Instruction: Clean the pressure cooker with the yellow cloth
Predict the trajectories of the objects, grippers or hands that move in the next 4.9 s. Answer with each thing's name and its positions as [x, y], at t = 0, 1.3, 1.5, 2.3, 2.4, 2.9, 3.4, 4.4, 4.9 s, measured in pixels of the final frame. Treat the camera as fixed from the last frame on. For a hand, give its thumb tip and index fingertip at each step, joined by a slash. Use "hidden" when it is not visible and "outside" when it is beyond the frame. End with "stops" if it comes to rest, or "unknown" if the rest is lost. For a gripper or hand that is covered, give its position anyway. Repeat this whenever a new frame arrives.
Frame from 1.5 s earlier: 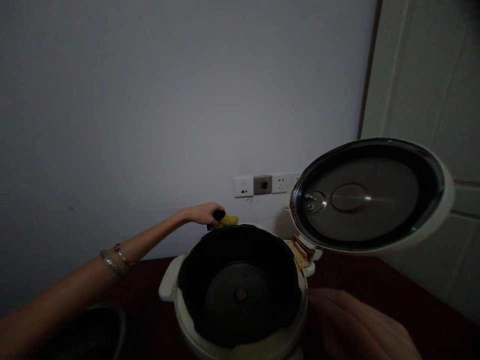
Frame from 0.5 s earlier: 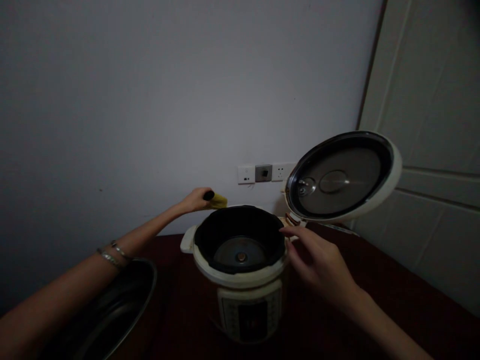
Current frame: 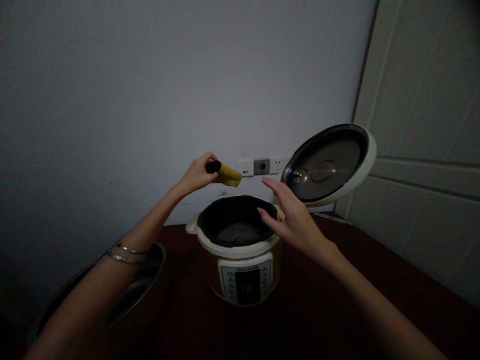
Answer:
yellow cloth with black trim: [227, 174] [269, 263] [250, 264] [256, 296] [255, 298] [260, 309] [254, 276] [242, 309] [244, 296]
left hand: [216, 174]/[219, 165] [215, 215]/[214, 211] [220, 229]/[220, 230] [192, 244]/[196, 247] [195, 250]/[199, 260] [240, 341]/[258, 310] [232, 302]/[251, 288] [227, 323]/[244, 317] [222, 317]/[240, 304]
right hand: [263, 208]/[261, 181] [274, 277]/[266, 264] [255, 281]/[244, 272] [259, 309]/[251, 296] [259, 314]/[250, 300] [258, 330]/[252, 310] [270, 297]/[251, 286] [254, 321]/[244, 310] [256, 318]/[243, 302]

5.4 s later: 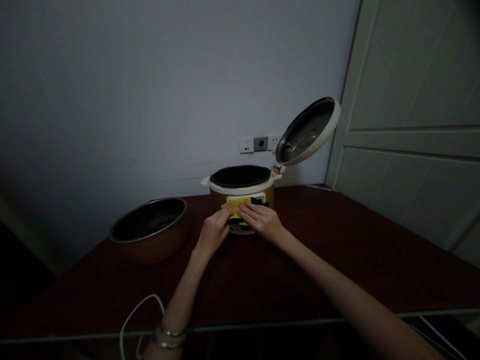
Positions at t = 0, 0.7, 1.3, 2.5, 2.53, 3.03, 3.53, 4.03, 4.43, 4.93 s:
yellow cloth with black trim: [238, 207] [250, 239] [261, 197] [272, 215] [272, 214] [235, 196] [242, 197] [244, 198] [238, 198] [270, 194]
left hand: [225, 222]/[236, 212] [240, 244]/[248, 243] [257, 205]/[265, 201] [234, 180]/[240, 179] [228, 173]/[234, 171] [207, 171]/[205, 168] [205, 176]/[208, 173] stops
right hand: [246, 218]/[237, 213] [260, 246]/[251, 239] [277, 209]/[263, 199] [268, 222]/[264, 215] [272, 219]/[267, 212] [231, 204]/[222, 198] [246, 203]/[237, 198] [246, 204]/[238, 196] [235, 204]/[227, 200] [273, 198]/[265, 188]

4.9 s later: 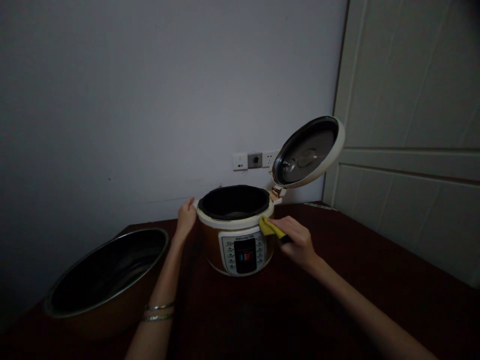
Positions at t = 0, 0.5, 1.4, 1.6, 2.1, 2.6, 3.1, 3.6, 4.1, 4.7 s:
yellow cloth with black trim: [273, 229] [287, 205] [274, 223] [264, 227] [217, 227] [211, 216] [230, 234] [278, 233] [286, 216] [279, 230]
right hand: [277, 234]/[267, 222] [286, 203]/[284, 197] [275, 223]/[269, 213] [267, 227]/[258, 219] [206, 234]/[202, 230] [189, 233]/[191, 234] [222, 245]/[213, 240] [285, 238]/[272, 228] [286, 210]/[285, 208] [278, 223]/[277, 221]

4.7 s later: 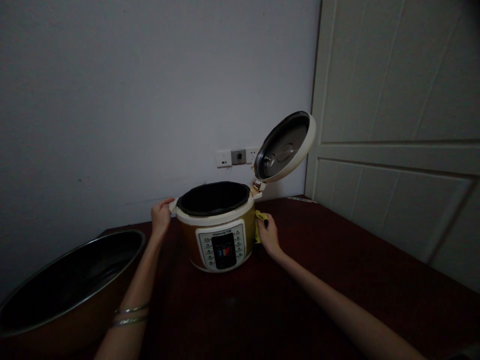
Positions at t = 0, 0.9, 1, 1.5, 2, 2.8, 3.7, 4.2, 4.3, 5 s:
yellow cloth with black trim: [260, 224] [261, 223] [261, 231] [260, 231] [258, 237] [260, 234] [258, 232] [260, 231] [261, 223] [256, 229]
right hand: [259, 218]/[258, 216] [260, 218]/[259, 215] [259, 223]/[259, 221] [259, 230]/[257, 224] [257, 234]/[255, 227] [259, 233]/[261, 230] [256, 226]/[257, 220] [256, 225]/[253, 223] [257, 219]/[254, 215] [254, 223]/[252, 219]

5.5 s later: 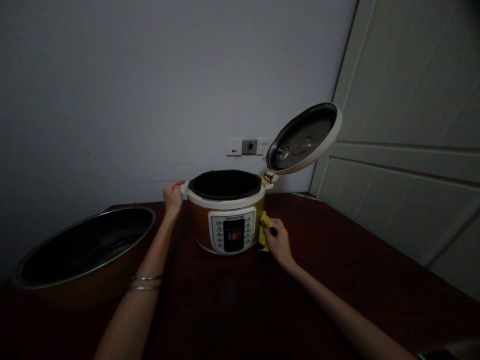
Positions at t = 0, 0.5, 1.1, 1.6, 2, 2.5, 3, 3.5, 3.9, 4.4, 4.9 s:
yellow cloth with black trim: [265, 230] [232, 216] [204, 207] [204, 217] [204, 235] [221, 251] [233, 268] [284, 238] [273, 225] [267, 233] [257, 246]
left hand: [178, 187]/[185, 182] [178, 187]/[186, 183] [180, 190]/[183, 183] [180, 190]/[184, 183] [181, 190]/[184, 184] [180, 190]/[185, 183] [181, 189]/[185, 183] [166, 178]/[167, 170] [266, 237]/[272, 243] [263, 240]/[263, 233] [249, 256]/[242, 241]
right hand: [263, 225]/[260, 220] [237, 224]/[221, 213] [182, 224]/[181, 217] [186, 244]/[188, 239] [186, 253]/[185, 240] [213, 273]/[206, 266] [237, 282]/[222, 277] [282, 233]/[280, 227] [276, 221]/[276, 219] [267, 227]/[267, 226] [258, 241]/[261, 243]

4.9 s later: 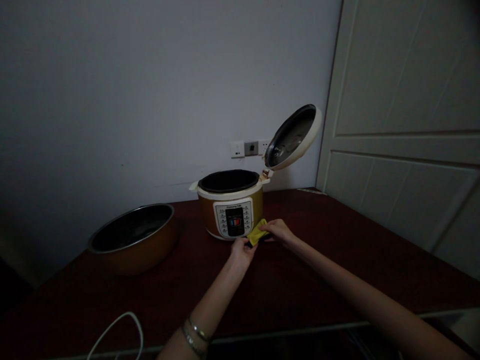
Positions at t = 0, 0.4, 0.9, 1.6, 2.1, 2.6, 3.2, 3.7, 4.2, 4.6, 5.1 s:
yellow cloth with black trim: [257, 233] [240, 244] [204, 236] [208, 234] [205, 229] [210, 240] [220, 260] [254, 236] [236, 213] [235, 234] [274, 204]
left hand: [250, 240]/[245, 230] [230, 246]/[228, 238] [205, 237]/[202, 231] [212, 240]/[211, 230] [208, 228]/[208, 222] unknown
right hand: [258, 229]/[261, 230] [243, 240]/[243, 240] [208, 240]/[208, 241] [228, 267]/[224, 260] [248, 268]/[242, 262] [261, 269]/[254, 264] [232, 263]/[230, 254] [252, 233]/[254, 225] [239, 220]/[230, 215] [240, 240]/[231, 235] [273, 208]/[274, 198]

